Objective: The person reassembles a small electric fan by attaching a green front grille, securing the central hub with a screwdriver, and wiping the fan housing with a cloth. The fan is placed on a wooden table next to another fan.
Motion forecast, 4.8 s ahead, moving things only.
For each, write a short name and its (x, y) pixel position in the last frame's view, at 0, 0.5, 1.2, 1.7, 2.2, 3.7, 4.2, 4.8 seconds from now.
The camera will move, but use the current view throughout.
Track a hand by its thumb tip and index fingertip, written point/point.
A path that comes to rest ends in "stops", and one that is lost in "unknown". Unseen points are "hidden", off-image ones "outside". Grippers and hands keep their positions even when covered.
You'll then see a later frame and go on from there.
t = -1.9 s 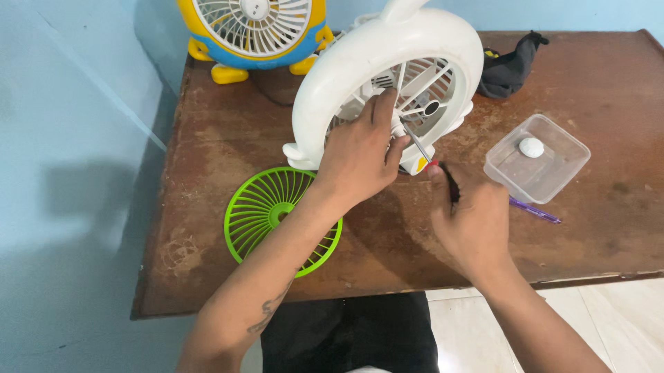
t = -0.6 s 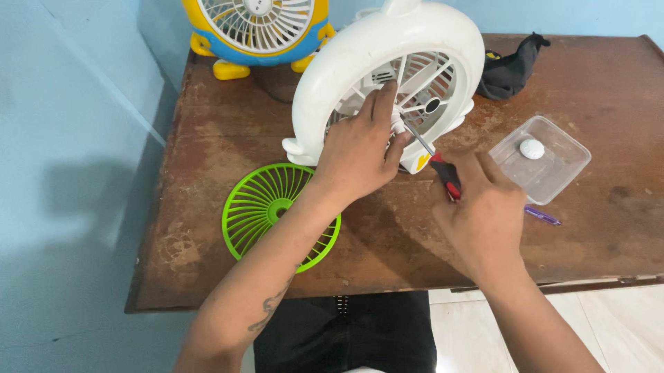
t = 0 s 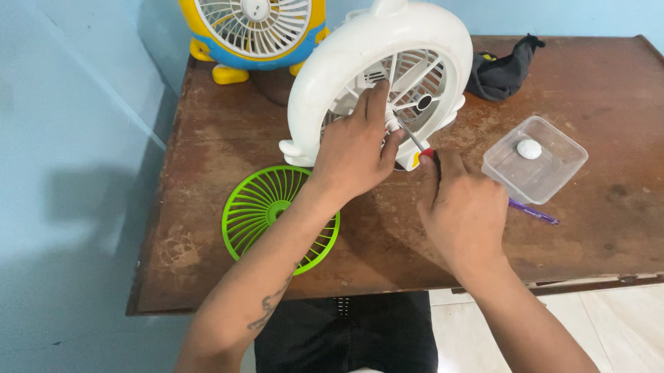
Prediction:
red and black screwdriver: (428, 154) (426, 153) (426, 153) (429, 151) (429, 149) (432, 150) (443, 177) (408, 172)
left hand: (398, 137)/(381, 82) (397, 136)/(381, 80) (397, 137)/(380, 81) (395, 135)/(381, 83) (394, 134)/(378, 84) (395, 133)/(375, 77) (360, 151)/(345, 111) (370, 130)/(367, 112)
right hand: (423, 161)/(434, 156) (428, 163)/(434, 150) (426, 165)/(426, 155) (426, 149)/(436, 144) (432, 159)/(438, 149) (434, 154)/(446, 156) (446, 205)/(467, 179) (411, 195)/(422, 174)

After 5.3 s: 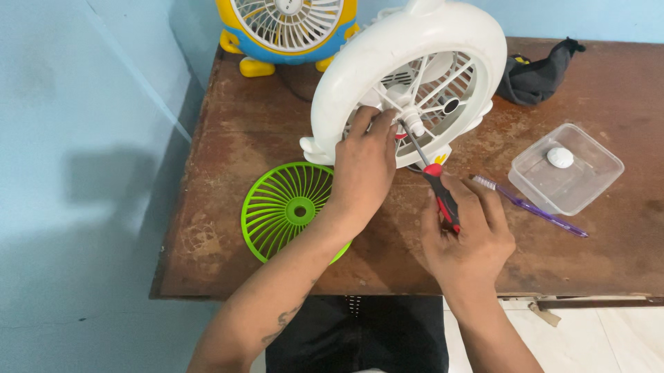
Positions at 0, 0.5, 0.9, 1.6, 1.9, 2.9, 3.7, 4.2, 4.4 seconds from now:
white desk fan: (409, 85) (408, 85) (407, 86) (409, 88) (406, 86) (407, 86) (402, 87) (390, 96) (389, 96)
red and black screwdriver: (434, 172) (433, 170) (436, 171) (442, 171) (449, 168) (452, 168) (439, 172) (426, 211) (415, 210)
left hand: (392, 133)/(392, 113) (397, 138)/(395, 113) (399, 149)/(394, 110) (410, 157)/(396, 113) (407, 163)/(393, 112) (418, 178)/(395, 115) (399, 167)/(391, 113) (372, 129)/(374, 122) (367, 129)/(372, 120)
right hand: (434, 194)/(447, 174) (440, 177)/(447, 175) (438, 184)/(449, 176) (449, 181)/(448, 165) (457, 166)/(454, 163) (454, 175)/(454, 169) (454, 163)/(435, 178) (425, 220)/(432, 206) (420, 223)/(421, 203)

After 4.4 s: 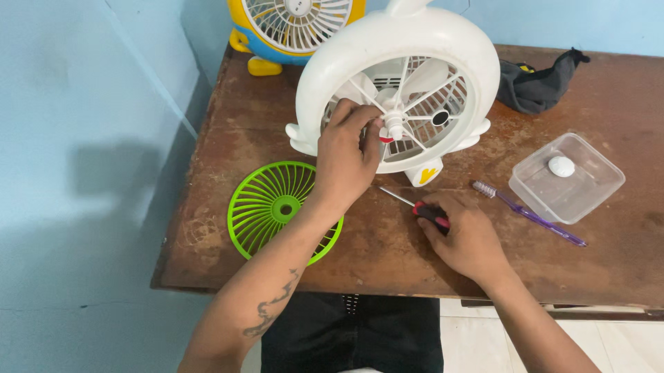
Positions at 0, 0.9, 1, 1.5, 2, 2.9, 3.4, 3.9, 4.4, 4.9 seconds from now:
white desk fan: (397, 93) (386, 86) (386, 86) (386, 86) (386, 86) (396, 91) (403, 90) (407, 92) (401, 93) (401, 93)
round green fan grille: (285, 209) (276, 209) (267, 211) (323, 173) (390, 124) stops
left hand: (375, 126)/(379, 117) (274, 219)/(215, 180) (271, 226)/(212, 183) (299, 199)/(246, 145) (364, 139)/(328, 84) (376, 131)/(302, 51) (381, 125)/(309, 48) (384, 121)/(311, 49) (443, 191)/(460, 166) (495, 192)/(507, 162)
right hand: (423, 222)/(426, 202) (329, 214)/(341, 191) (310, 216)/(322, 191) (357, 189)/(384, 136) (419, 151)/(478, 102) (409, 130)/(494, 59) (408, 127)/(495, 68) (429, 124)/(503, 72) (504, 130)/(524, 88) (505, 126)/(508, 119)

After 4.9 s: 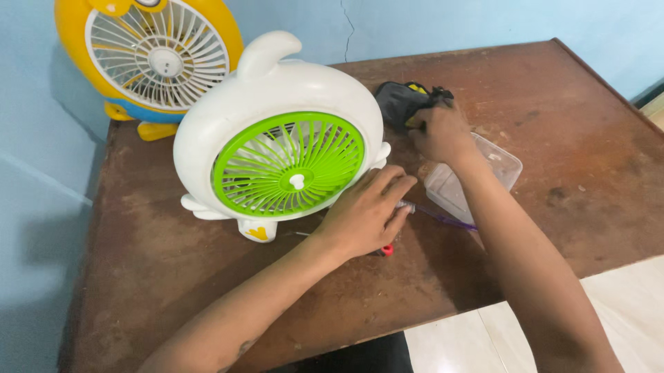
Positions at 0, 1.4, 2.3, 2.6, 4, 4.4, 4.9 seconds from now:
white desk fan: (281, 143) (281, 143) (269, 113) (259, 101) (275, 100) (269, 101) (265, 95)
dark gray and yellow cloth: (408, 104) (196, 265) outside outside outside outside outside
left hand: (408, 211)/(411, 180) (295, 216)/(305, 210) (271, 101)/(241, 29) (268, 106)/(241, 19) (283, 77)/(255, 14) (256, 87)/(250, 24) (207, 85)/(233, 2)
right hand: (413, 131)/(414, 124) (350, 206)/(344, 188) (301, 82)/(291, 34) (277, 88)/(268, 53) (325, 70)/(319, 36) (313, 58)/(308, 22) (293, 65)/(280, 28)

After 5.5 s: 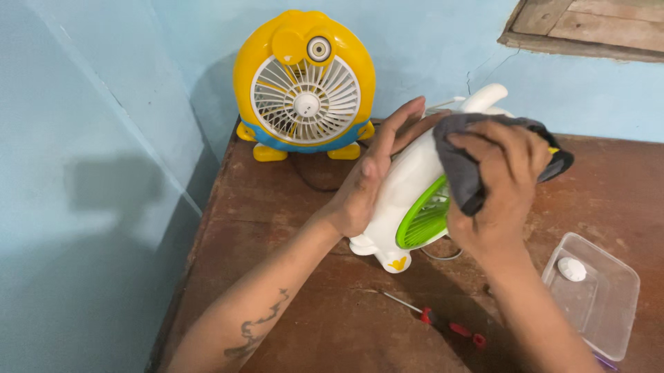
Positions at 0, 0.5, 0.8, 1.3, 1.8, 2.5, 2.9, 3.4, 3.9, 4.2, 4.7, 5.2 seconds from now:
white desk fan: (425, 184) (426, 181) (428, 164) (425, 168) (432, 168) (433, 183) (433, 183) (443, 176) (442, 172) stops
dark gray and yellow cloth: (482, 147) (482, 145) (437, 182) (442, 169) (447, 180) (409, 255) (409, 251) (403, 259) (410, 262) (392, 263) (395, 262) (413, 261)
left hand: (367, 167)/(414, 104) (362, 179)/(430, 133) (334, 163)/(432, 134) (345, 181)/(429, 135) (362, 193)/(420, 135) (374, 330)/(350, 253) (356, 230)/(340, 188) (347, 234)/(356, 191) (348, 231)/(359, 194) (344, 231)/(360, 195) (347, 233)/(360, 194) (350, 234)/(360, 195)
right hand: (454, 175)/(457, 144) (450, 173)/(455, 151) (382, 231)/(385, 218) (399, 192)/(408, 180) (403, 207)/(406, 191) (380, 270)/(371, 252) (377, 277)/(371, 251) (383, 284)/(366, 252) (380, 277)/(372, 246) (373, 290)/(355, 255) (386, 280)/(365, 241) (387, 269)/(370, 246)

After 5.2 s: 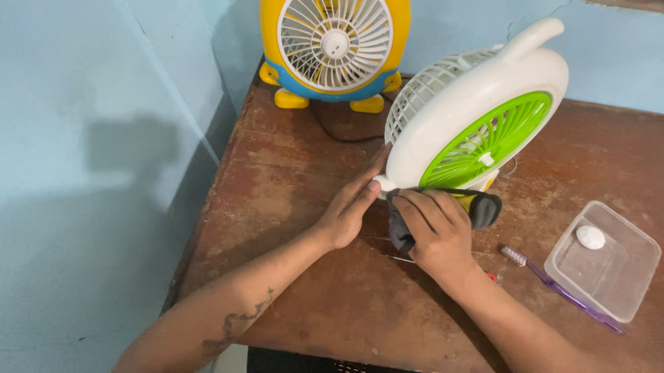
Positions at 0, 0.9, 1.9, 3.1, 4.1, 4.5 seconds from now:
dark gray and yellow cloth: (438, 210) (442, 210) (447, 222) (434, 227) (438, 230) (440, 218)
left hand: (376, 181)/(386, 146) (376, 183)/(391, 152) (381, 187)/(391, 154) (386, 184)/(380, 159) (390, 186)/(387, 162) (389, 188)/(386, 162)
right hand: (410, 219)/(396, 193) (409, 218)/(397, 196) (417, 224)/(407, 209) (432, 231)/(415, 210) (418, 232)/(407, 206) (408, 228)/(397, 205)

